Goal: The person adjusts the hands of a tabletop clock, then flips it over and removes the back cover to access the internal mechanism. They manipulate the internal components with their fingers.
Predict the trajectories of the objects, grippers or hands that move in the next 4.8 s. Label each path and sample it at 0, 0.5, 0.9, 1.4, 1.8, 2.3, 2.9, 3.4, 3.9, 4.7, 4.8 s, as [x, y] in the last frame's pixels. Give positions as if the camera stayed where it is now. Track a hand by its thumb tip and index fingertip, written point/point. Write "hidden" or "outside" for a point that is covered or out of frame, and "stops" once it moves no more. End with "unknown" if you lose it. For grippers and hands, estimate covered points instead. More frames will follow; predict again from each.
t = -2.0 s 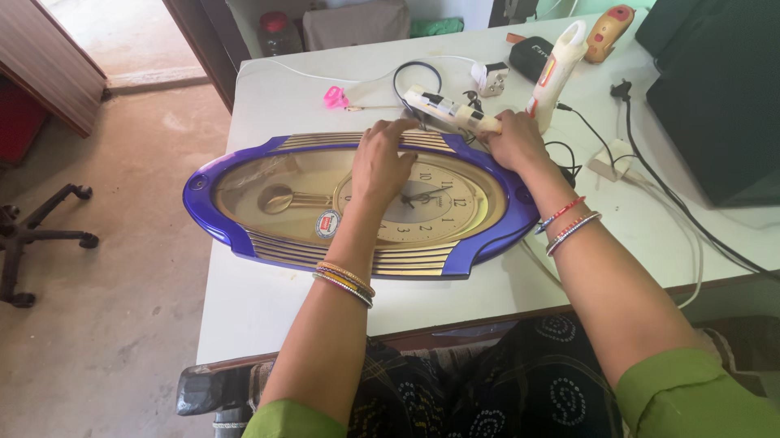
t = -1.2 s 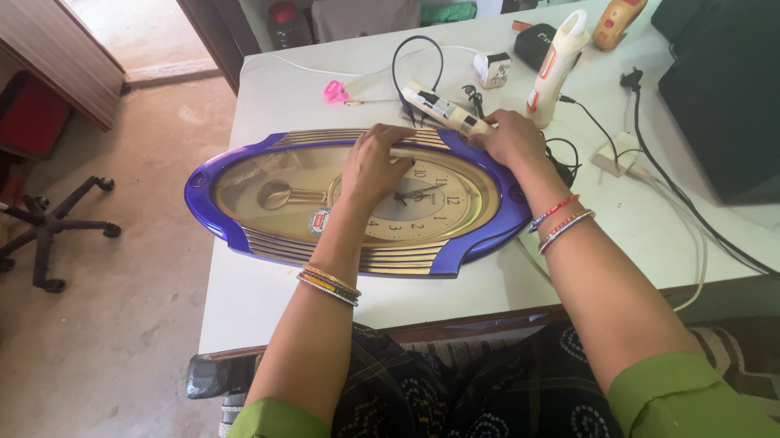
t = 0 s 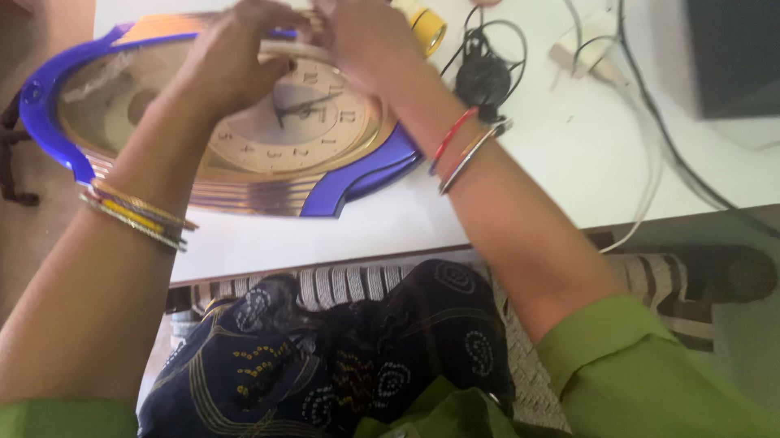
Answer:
oval blue and gold pendulum clock with cream back: [225, 118] [235, 116] [236, 120] [234, 121] [239, 117] [235, 117] [228, 118] [217, 118] [211, 122] [210, 124] [205, 123]
left hand: [292, 65]/[305, 27] [292, 76]/[303, 27] [299, 81]/[306, 33] [293, 81]/[304, 26] [296, 79]/[312, 27] [294, 76]/[306, 24] [292, 77]/[297, 27] [278, 76]/[279, 18] [268, 75]/[268, 20] stops
right hand: [318, 37]/[333, 25] [300, 57]/[308, 8] [305, 64]/[311, 11] [309, 59]/[310, 4] [309, 53]/outside [308, 46]/outside [302, 35]/[298, 4] [291, 38]/[291, 21] [276, 36]/[279, 20] [268, 42]/[271, 31] [262, 44]/[264, 26]

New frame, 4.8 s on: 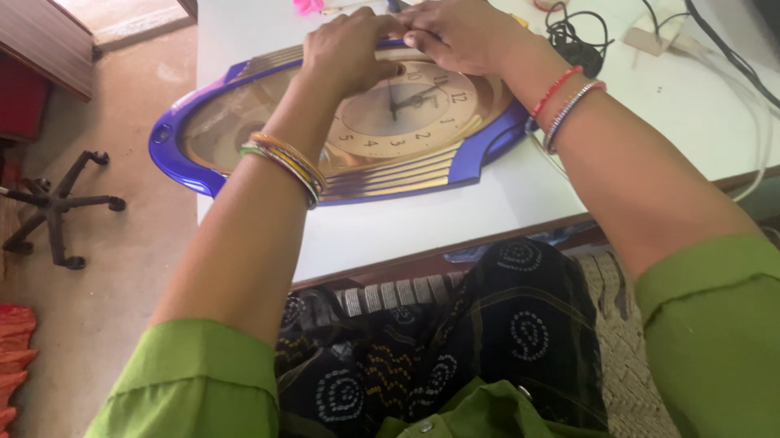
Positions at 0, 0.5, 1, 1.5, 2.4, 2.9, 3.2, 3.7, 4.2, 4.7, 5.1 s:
oval blue and gold pendulum clock with cream back: [341, 122] [335, 126] [333, 121] [324, 133] [312, 138] [316, 144] [321, 147] [321, 149] [322, 156] [337, 143] [351, 121]
left hand: [397, 75]/[398, 29] [393, 75]/[393, 33] [384, 71]/[384, 27] [375, 87]/[375, 46] [283, 139]/[272, 94] [287, 140]/[283, 99] [295, 141]/[289, 99] [296, 144]/[293, 98] [282, 140]/[283, 101] [228, 110]/[197, 81] [211, 87]/[207, 84]
right hand: [407, 40]/[402, 28] [400, 39]/[397, 34] [398, 37]/[391, 27] [384, 59]/[365, 38] [365, 67]/[347, 46] [373, 68]/[357, 49] [386, 71]/[369, 47] [386, 64]/[370, 44] [383, 69]/[368, 49] [385, 64]/[402, 34] [400, 46]/[419, 16]

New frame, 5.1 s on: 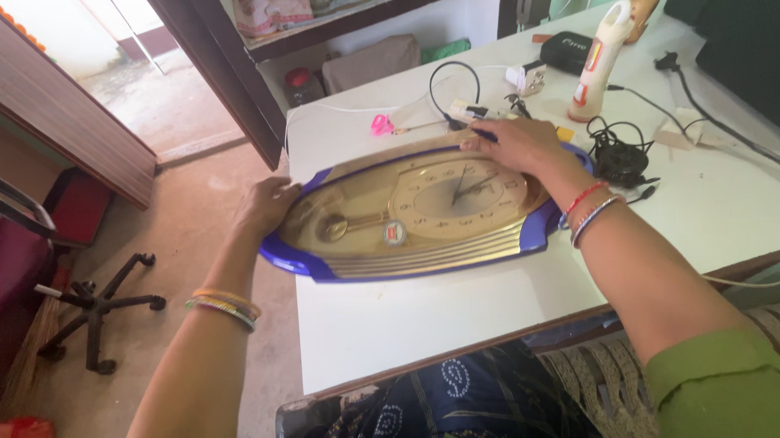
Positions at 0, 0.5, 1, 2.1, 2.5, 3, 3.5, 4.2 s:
oval blue and gold pendulum clock with cream back: [417, 209] [420, 206] [414, 205] [414, 204] [400, 204] [411, 202] stops
left hand: [300, 187]/[292, 184] [322, 187]/[310, 182] [297, 180]/[301, 195] [291, 187]/[289, 198] [282, 187]/[281, 198] [271, 188]/[280, 195] [274, 184]/[288, 193] [272, 213]/[244, 218]
right hand: [463, 148]/[473, 126] [465, 144]/[470, 122] [479, 142]/[499, 123] [482, 141]/[502, 136] [475, 142]/[497, 140] [474, 142]/[498, 143] [473, 139]/[489, 138] [544, 151]/[562, 145]

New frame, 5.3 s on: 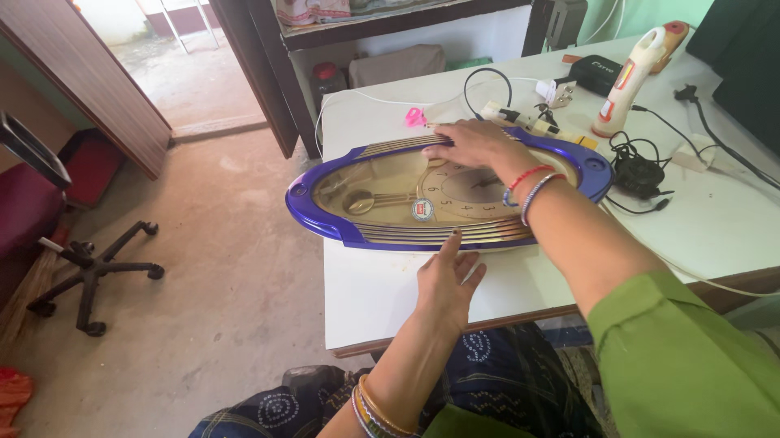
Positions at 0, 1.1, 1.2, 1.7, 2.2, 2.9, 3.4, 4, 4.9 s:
oval blue and gold pendulum clock with cream back: [445, 192] [433, 183] [434, 179] [421, 116] [429, 30] [436, 65] [443, 70] [464, 69] [387, 14]
left hand: [453, 234]/[458, 244] [411, 224]/[404, 221] [402, 216]/[406, 215] [361, 141]/[374, 143] [352, 68]/[353, 81] [358, 73]/[341, 72] [363, 87]/[319, 73] [630, 66]/[467, 9] [447, 58]/[311, 6]
right hand: [428, 156]/[442, 137] [429, 114]/[454, 98] [431, 110]/[457, 97] [458, 47]/[496, 24] outside [528, 36]/[562, 6] [519, 50]/[556, 9] [551, 66]/outside [376, 180]/[469, 75]

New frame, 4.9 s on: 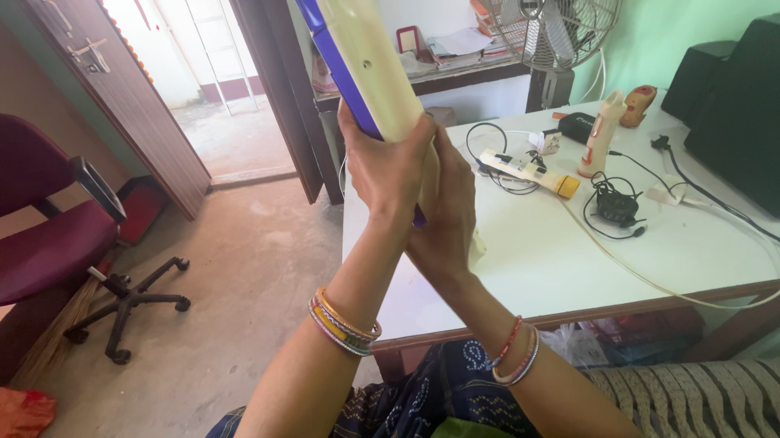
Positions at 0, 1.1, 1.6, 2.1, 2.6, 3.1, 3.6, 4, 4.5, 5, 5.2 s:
oval blue and gold pendulum clock with cream back: [390, 97] [420, 145] [440, 146] [436, 140] [438, 147] [423, 182] [417, 199] [416, 201] [421, 202] stops
left hand: [427, 121]/[345, 92] [420, 143]/[384, 106] [425, 156]/[392, 110] [416, 148]/[348, 128] [392, 136]/[352, 141] [371, 164]/[353, 185] [366, 180]/[367, 206] [366, 182]/[365, 212] [366, 181]/[356, 196] stops
right hand: [383, 196]/[436, 130] [472, 77]/[451, 90] [506, 88]/[476, 106] [509, 96]/[489, 92] [481, 100]/[481, 120] [442, 143]/[448, 163] [436, 166]/[439, 179] [437, 166]/[442, 172] [442, 165]/[447, 169] [452, 159]/[449, 168] [456, 152]/[449, 164]

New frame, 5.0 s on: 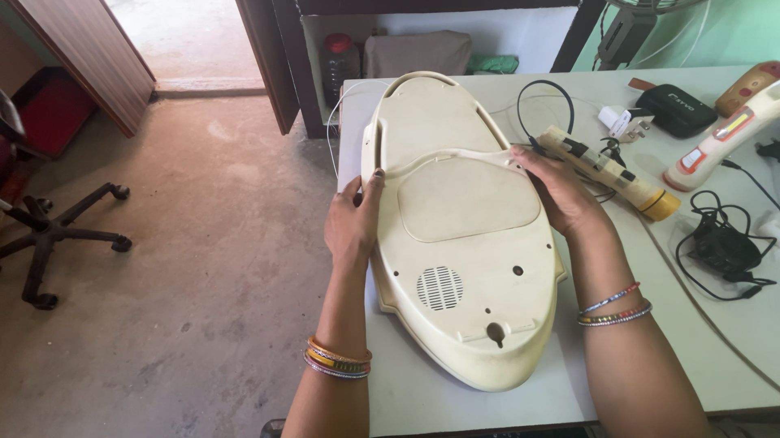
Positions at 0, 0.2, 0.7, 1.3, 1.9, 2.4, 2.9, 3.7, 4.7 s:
oval blue and gold pendulum clock with cream back: [457, 213] [460, 214] [442, 202] [430, 222] [443, 221] [455, 219] [456, 218] [472, 214] [481, 212]
left hand: [379, 175]/[359, 179] [381, 178]/[361, 177] [351, 180]/[360, 174] [346, 194]/[354, 201] [365, 186]/[369, 191] [379, 180]/[386, 185] [394, 191]/[364, 178] [400, 183]/[379, 157] [402, 182]/[380, 152]
right hand: [518, 152]/[502, 158] [528, 143]/[503, 152] [551, 140]/[502, 126] [503, 162]/[471, 159] [502, 163]/[481, 169] [506, 158]/[494, 179] [509, 159]/[500, 174] [532, 147]/[525, 138] [529, 165]/[510, 168]

